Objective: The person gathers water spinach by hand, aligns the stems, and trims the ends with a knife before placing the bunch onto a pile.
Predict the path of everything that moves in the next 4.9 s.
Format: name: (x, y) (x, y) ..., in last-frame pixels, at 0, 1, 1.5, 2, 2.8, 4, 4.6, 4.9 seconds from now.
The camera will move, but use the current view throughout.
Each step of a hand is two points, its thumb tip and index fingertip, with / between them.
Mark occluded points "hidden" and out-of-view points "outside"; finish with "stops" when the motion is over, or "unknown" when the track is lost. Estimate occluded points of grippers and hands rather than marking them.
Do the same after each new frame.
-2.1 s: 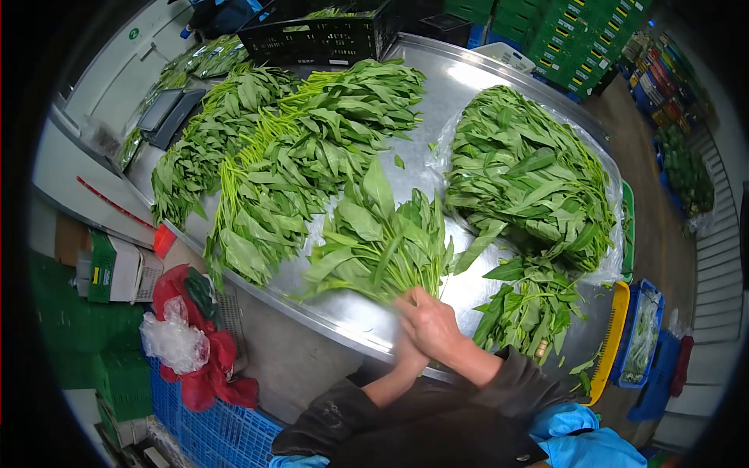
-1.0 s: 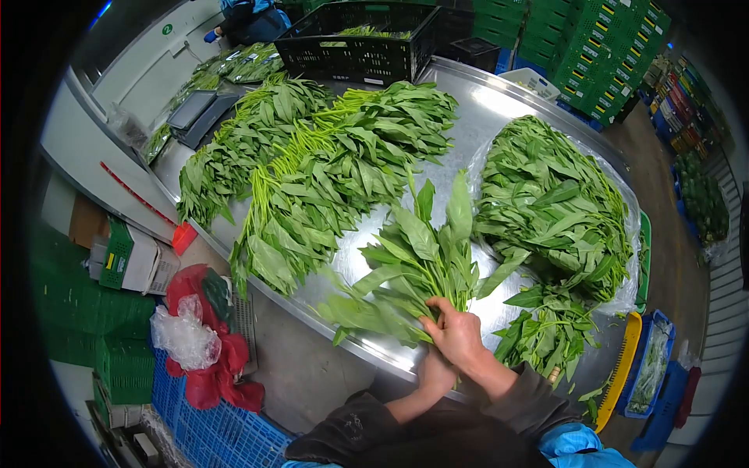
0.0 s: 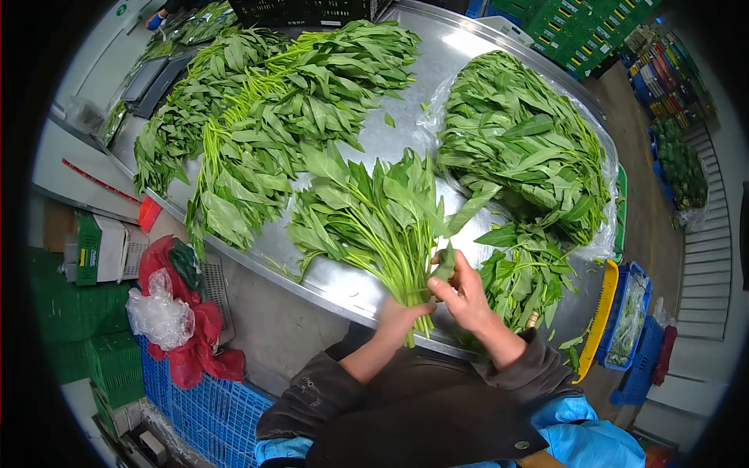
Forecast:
bunch of water spinach: (377, 228) (383, 229) (381, 225) (386, 224) (388, 231) (372, 250) (372, 248) (370, 243)
left hand: (432, 305)/(423, 285) (402, 274)/(419, 281) (395, 272)/(418, 284) (398, 288)/(408, 287) (413, 308)/(414, 293) (301, 280)/(309, 257) stops
right hand: (432, 278)/(433, 263) (444, 308)/(456, 274) (422, 366)/(418, 359) (417, 313)/(417, 294) (436, 325)/(432, 320) (481, 304)/(480, 303) (463, 306)/(460, 298) (434, 328)/(428, 313)

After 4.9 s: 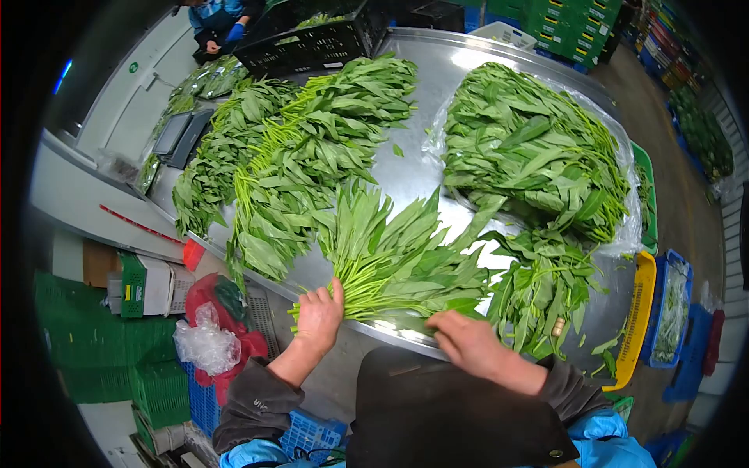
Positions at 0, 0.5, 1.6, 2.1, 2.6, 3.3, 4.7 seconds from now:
bunch of water spinach: (389, 267) (431, 245) (227, 221) (263, 224) (276, 200) stops
left hand: (326, 307)/(333, 281) (379, 353)/(389, 343) (197, 213)/(213, 198) (229, 204)/(225, 212) (247, 170)/(244, 178) (262, 266)/(253, 267) (316, 277)/(313, 278)
right hand: (440, 339)/(432, 325) (401, 350)/(348, 300) (188, 222)/(190, 185) (302, 251)/(299, 240) (299, 282)/(289, 275) (396, 285)/(396, 282) (460, 337)/(463, 336)

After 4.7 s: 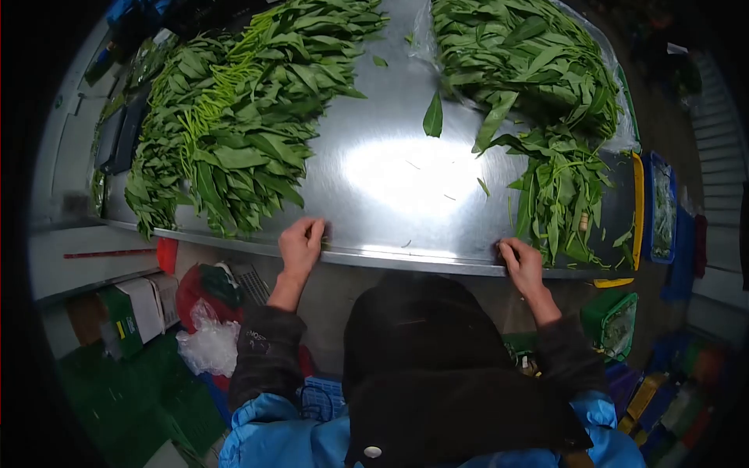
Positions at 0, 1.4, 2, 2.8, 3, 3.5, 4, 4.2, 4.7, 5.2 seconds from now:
heap of loose leaf trimmings: (559, 193) (559, 193) (559, 193) (559, 193) (559, 193) (559, 193) (559, 193) (557, 184) (542, 177) (591, 187)
left hand: (321, 221)/(317, 224) (332, 219)/(315, 229) (327, 218)/(317, 229) (326, 222)/(315, 228) (325, 223)/(314, 230) (337, 226)/(321, 222) (331, 212)/(328, 223) (390, 217)/(386, 224) (487, 208)/(480, 207) (547, 168)/(550, 157)
right hand: (502, 248)/(503, 246) (504, 247)/(506, 250) (506, 248)/(508, 251) (503, 251)/(503, 254) (505, 251)/(505, 256) (502, 250)/(505, 255) (571, 214)/(575, 205) (593, 213)/(599, 210) (544, 213)/(533, 222) (608, 208)/(600, 215)

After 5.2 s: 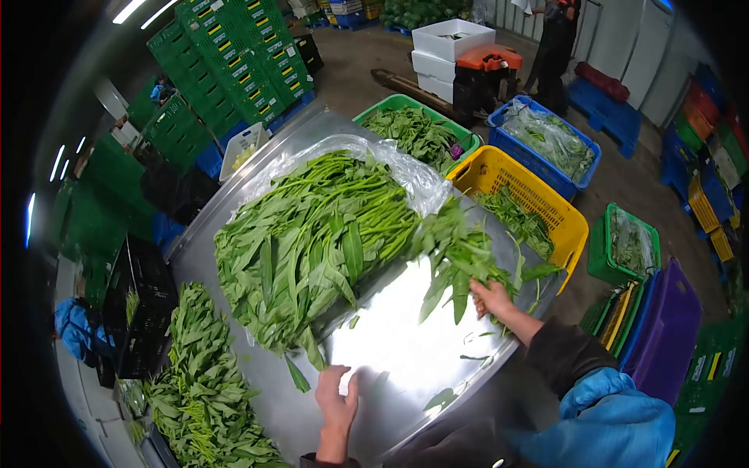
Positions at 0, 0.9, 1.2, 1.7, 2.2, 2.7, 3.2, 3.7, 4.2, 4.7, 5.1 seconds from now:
bunch of water spinach: hidden hidden hidden (343, 196) (331, 176) (334, 176) (258, 203) (199, 354) (331, 403) (319, 403) (321, 402)
curved knife with wooden handle: (465, 302) (465, 302) (465, 302) (465, 302) (465, 302) (465, 302) (465, 302) (465, 302) (474, 282) (407, 361) (385, 363)
heap of loose leaf trimmings: (462, 252) (482, 225) stops
left hand: (355, 378)/(348, 371) (346, 183)/(330, 168) (366, 201)/(343, 183) (367, 208)/(347, 175) (333, 191)/(321, 162) (340, 192)/(321, 163) (263, 191)/(246, 185) (174, 339)/(156, 322) (366, 402)/(331, 376) (355, 379)/(327, 362) (362, 375)/(333, 362)
right hand: (469, 285)/(473, 291) (427, 208)/(424, 191) (400, 193)/(380, 169) (382, 188)/(364, 178) (384, 161)/(379, 128) (353, 160)/(346, 151) (352, 223)/(352, 207) (424, 235)/(423, 228) (470, 293)/(475, 290) (400, 371)/(397, 365) (378, 375)/(384, 365)

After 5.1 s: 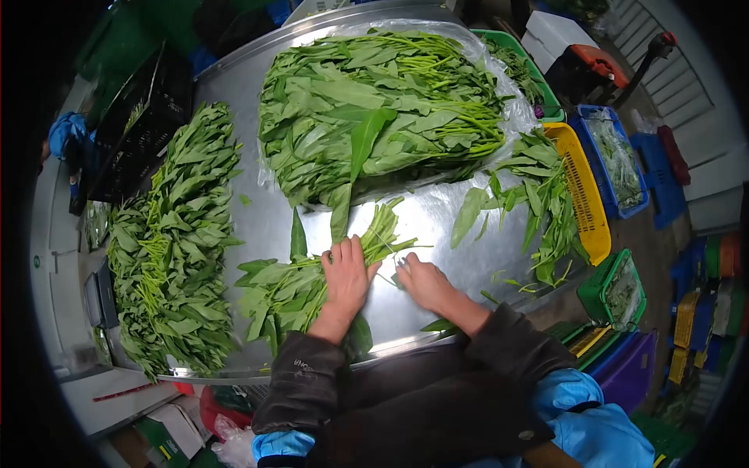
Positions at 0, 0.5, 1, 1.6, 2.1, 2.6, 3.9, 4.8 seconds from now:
bunch of water spinach: (318, 278) (310, 289) (318, 298) (313, 291) (326, 285) (333, 290) (344, 312) (344, 322)
curved knife with wooden handle: (401, 263) (473, 281) (471, 246) stops
left hand: (378, 265)/(356, 237) (378, 263)/(352, 235) (268, 252)/(270, 244) (326, 333)/(282, 297) (282, 334)/(285, 297) (279, 334)/(293, 303) (285, 344)/(275, 325) (292, 352)/(269, 340)
right hand: (399, 272)/(408, 264) (468, 291)/(475, 280) (392, 312)/(393, 309) (306, 313)/(306, 310) (417, 309)/(410, 302) (402, 252)/(404, 228) (431, 238)/(448, 218) (450, 219)/(436, 227)

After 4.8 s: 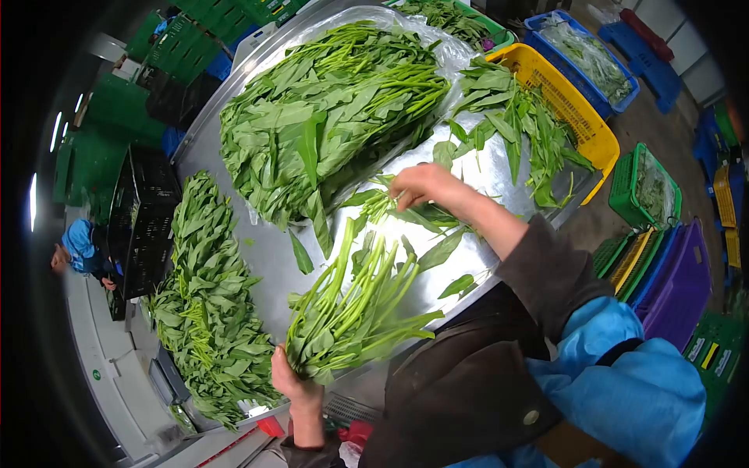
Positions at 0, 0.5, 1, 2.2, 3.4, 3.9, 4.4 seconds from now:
bunch of water spinach: (345, 314) (340, 311) (333, 300) (336, 305) (333, 299) (337, 299) (321, 295)
left hand: (311, 354)/(278, 347) (315, 353)/(261, 341) (313, 346)/(257, 335) (323, 347)/(266, 339) (320, 341)/(266, 333) (316, 347)/(277, 338) (311, 342)/(250, 328)
right hand: (400, 184)/(393, 196) (404, 169)/(393, 179) (361, 256)/(362, 250) (367, 265)/(368, 271) (374, 246)/(368, 200) (384, 221)/(397, 226) (384, 227)/(379, 198)

